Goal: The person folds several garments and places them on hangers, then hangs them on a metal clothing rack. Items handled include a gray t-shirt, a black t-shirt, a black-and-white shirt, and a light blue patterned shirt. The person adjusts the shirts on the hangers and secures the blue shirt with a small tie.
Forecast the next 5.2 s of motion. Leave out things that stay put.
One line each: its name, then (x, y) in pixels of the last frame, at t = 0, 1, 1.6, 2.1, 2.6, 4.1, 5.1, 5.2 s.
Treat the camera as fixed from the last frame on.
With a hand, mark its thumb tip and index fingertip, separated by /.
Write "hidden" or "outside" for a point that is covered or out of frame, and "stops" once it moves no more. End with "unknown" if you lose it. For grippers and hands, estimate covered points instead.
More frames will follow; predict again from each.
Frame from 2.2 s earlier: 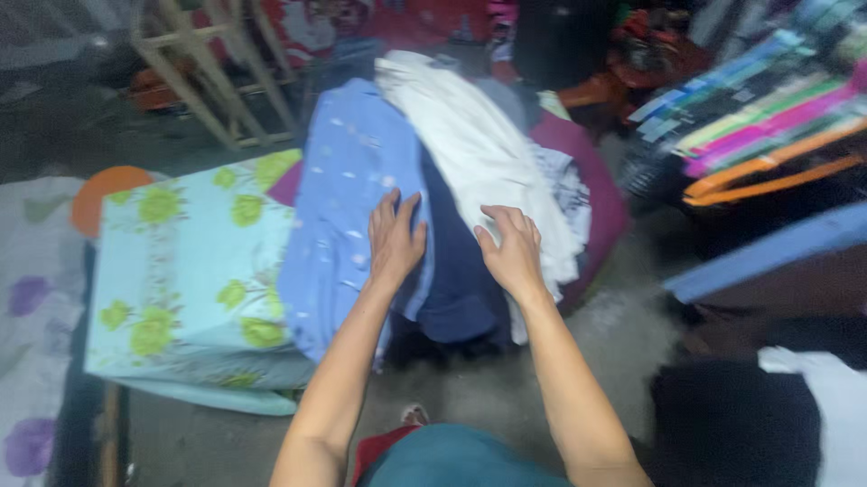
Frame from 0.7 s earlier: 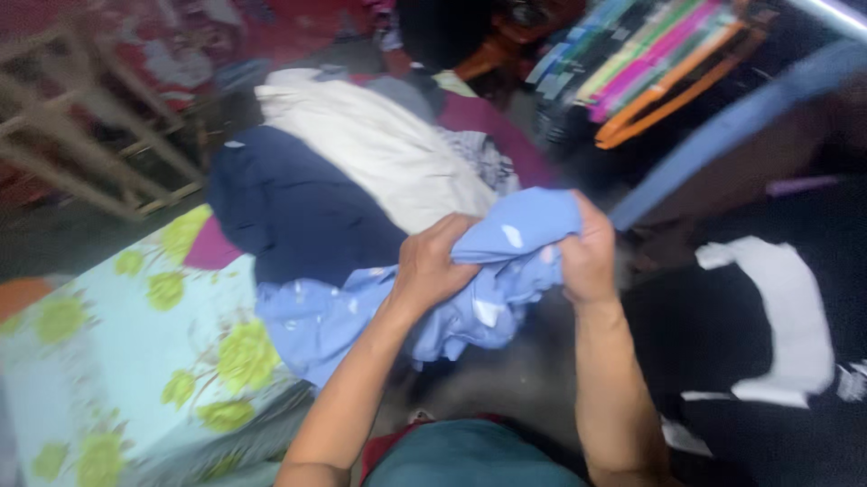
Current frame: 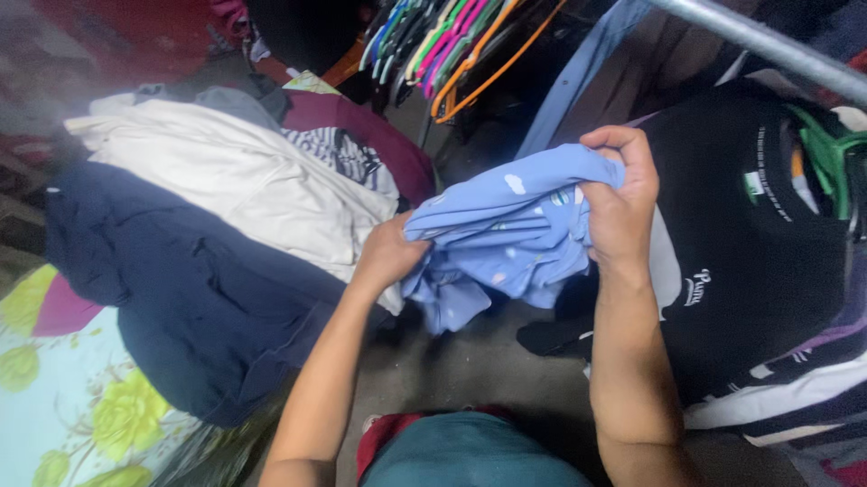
light blue patterned shirt: (501, 230) (495, 250) (499, 250) (531, 288) (501, 296) (519, 290) (500, 295) (499, 294)
left hand: (428, 242)/(429, 223) (501, 208)/(509, 189) (417, 313)/(389, 303) (524, 270)/(514, 261) (511, 228)/(521, 220) (515, 250)/(502, 213) (489, 219)/(472, 181) (487, 214)/(467, 177)
right hand: (573, 166)/(589, 146) (536, 247)/(517, 239) (546, 178)/(523, 156) (524, 209)/(509, 189) (513, 262)/(498, 237) (542, 220)/(539, 198) (502, 260)/(506, 226) (495, 262)/(505, 231)

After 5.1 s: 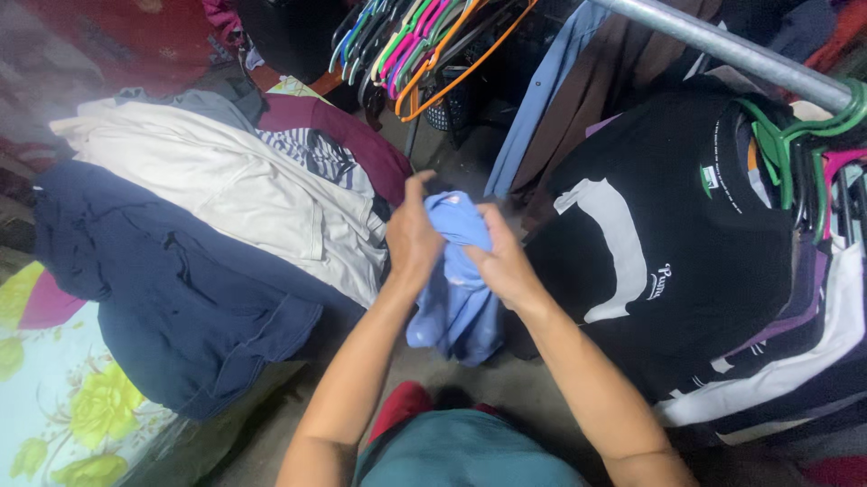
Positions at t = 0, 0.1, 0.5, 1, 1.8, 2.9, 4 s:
light blue patterned shirt: (457, 277) (455, 276) (472, 272) (471, 257) (491, 252) (424, 243) (367, 247)
left hand: (448, 209)/(429, 173) (445, 203)/(423, 169) (448, 222)/(448, 185) (459, 188)/(452, 159) (490, 191)/(489, 165) (412, 176)/(414, 159) (351, 165)/(382, 173)
right hand: (462, 247)/(464, 214) (455, 249)/(464, 219) (493, 226)/(483, 195) (481, 216)/(479, 201) (520, 184)/(531, 162) (427, 205)/(421, 188) (531, 102)/(528, 108)

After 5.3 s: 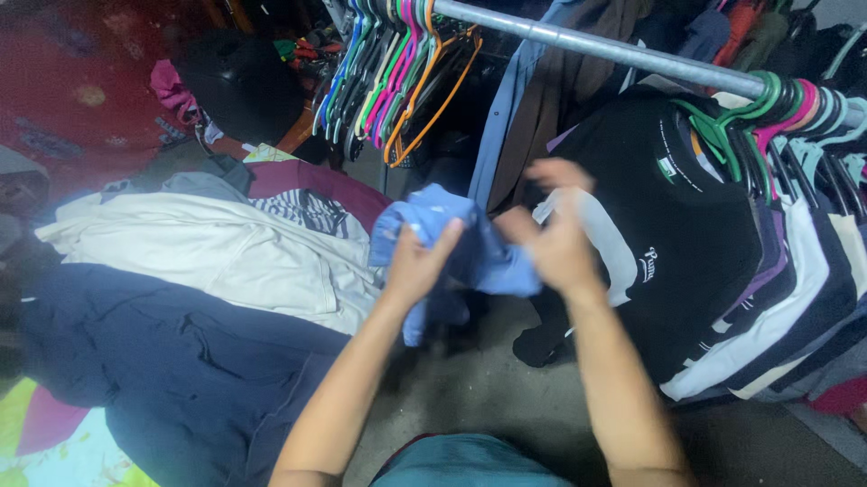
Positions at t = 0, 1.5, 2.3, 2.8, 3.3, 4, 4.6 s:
light blue patterned shirt: (454, 250) (437, 276) (446, 292) (452, 283) (461, 302) (467, 295) (475, 294)
left hand: (456, 225)/(454, 216) (397, 187)/(412, 188) (437, 230)/(449, 222) (463, 256)/(451, 236) (471, 270)/(461, 242) (476, 259)/(455, 239) (475, 249)/(451, 228)
right hand: (507, 219)/(543, 170) (477, 204)/(472, 201) (460, 262)/(469, 229) (472, 229)/(476, 218) (475, 250)/(482, 230) (482, 274)/(481, 267) (483, 284)/(489, 262)

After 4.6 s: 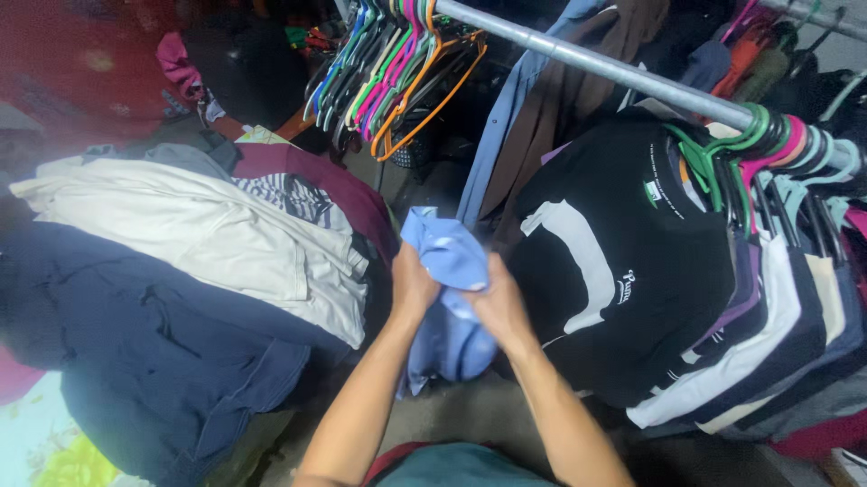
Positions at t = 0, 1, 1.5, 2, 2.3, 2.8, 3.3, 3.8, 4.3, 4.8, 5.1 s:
light blue patterned shirt: (447, 291) (437, 270) (392, 234) (382, 217) (391, 227) (405, 216) (395, 218) (401, 181) (419, 180) (423, 179) (411, 189)
pale mint plastic hanger: hidden hidden hidden hidden hidden hidden hidden (425, 49) (434, 49) (444, 39) outside
orange plastic hanger: (427, 92) (427, 92) (427, 92) (427, 92) (427, 92) (427, 92) (427, 92) (427, 92) (466, 36) (472, 0) (443, 90)
left hand: (451, 246)/(431, 222) (427, 224)/(441, 212) (349, 184)/(351, 184) (372, 138)/(385, 141) (314, 125)/(330, 140) (298, 172)/(281, 181) (328, 182)/(330, 144) (347, 179)/(343, 151) (360, 212)/(363, 196) (363, 203)/(364, 193) (379, 212)/(360, 196)
right hand: (456, 282)/(467, 261) (489, 225)/(469, 215) (601, 170)/(611, 164) (384, 257)/(409, 235) (465, 224)/(466, 205) (495, 161)/(492, 143) (437, 106)/(436, 99) (405, 75)/(418, 68) (418, 65)/(432, 69) (431, 76)/(444, 82) (431, 60)/(432, 69)

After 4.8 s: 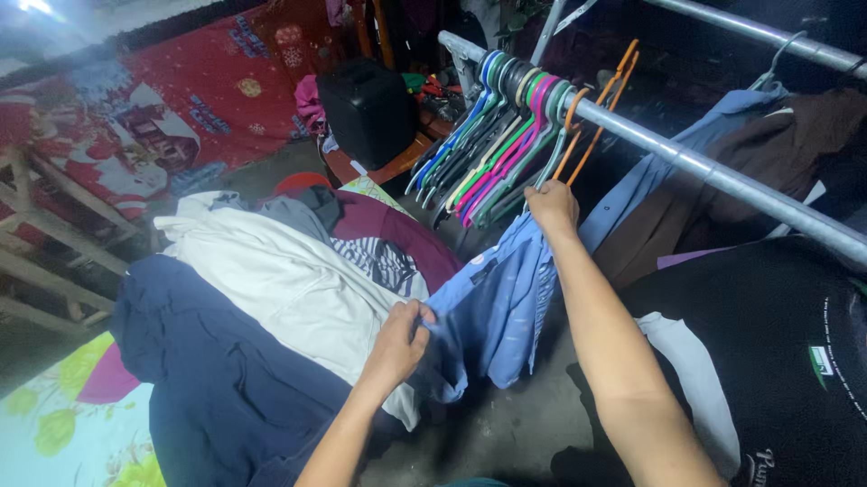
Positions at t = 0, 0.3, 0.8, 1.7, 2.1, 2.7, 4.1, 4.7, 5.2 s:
light blue patterned shirt: (494, 304) (480, 320) (441, 399) outside outside outside (492, 455) (471, 401) (496, 422)
pale mint plastic hanger: (553, 156) (562, 121) (557, 207) outside outside outside (574, 352) (478, 300) (483, 343)
orange plastic hanger: (593, 122) (544, 207) stops
left hand: (424, 329)/(428, 316) (438, 342)/(422, 316) (395, 369)/(398, 349) (484, 486)/(491, 475) (537, 432)/(540, 419) (600, 435)/(601, 435) (551, 405)/(530, 364) (470, 367)/(469, 334) (462, 378)/(454, 342)
right hand: (527, 188)/(541, 195) (534, 185)/(532, 191) (527, 284)/(516, 274) outside outside outside (720, 486)/outside (571, 373)/(567, 369) (681, 371)/(669, 371)

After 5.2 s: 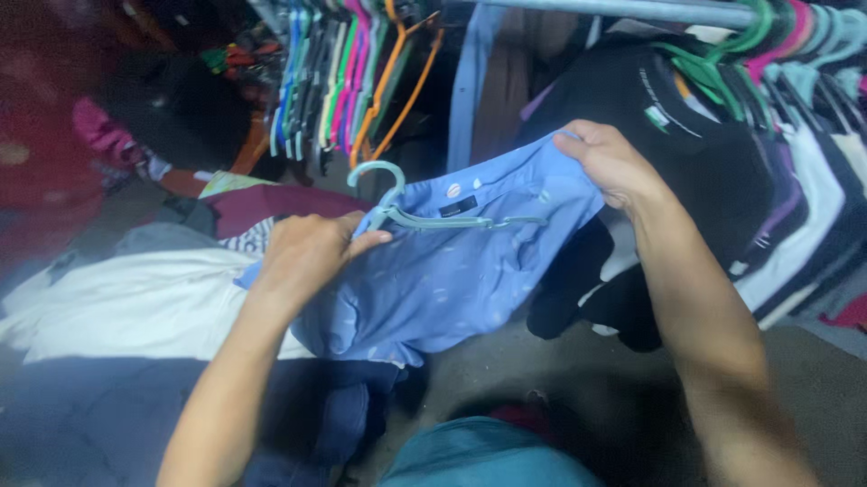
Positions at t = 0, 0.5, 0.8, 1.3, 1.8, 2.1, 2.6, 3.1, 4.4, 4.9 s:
light blue patterned shirt: (440, 264) (523, 227) (576, 208) (617, 171) (593, 146) (569, 139) (571, 136) (547, 144) (545, 152) (540, 147)
pale mint plastic hanger: (400, 216) (486, 156) (581, 111) (595, 75) (579, 79) stops
left hand: (386, 240)/(366, 221) (495, 173)/(461, 169) (590, 111)/(560, 106) (607, 65)/(583, 64) (526, 41)/(516, 49) (515, 42)/(502, 47) (484, 59)/(482, 56) (546, 154)/(539, 149) (524, 179)/(526, 178) (507, 180)/(515, 185)
right hand: (552, 138)/(546, 147) (612, 183)/(608, 165) (649, 171)/(674, 172) (655, 113)/(678, 120) (664, 120)/(691, 104) (702, 122)/(715, 110) (710, 142)/(712, 126) (599, 142)/(605, 145) (530, 178)/(543, 170) (516, 193)/(527, 173)

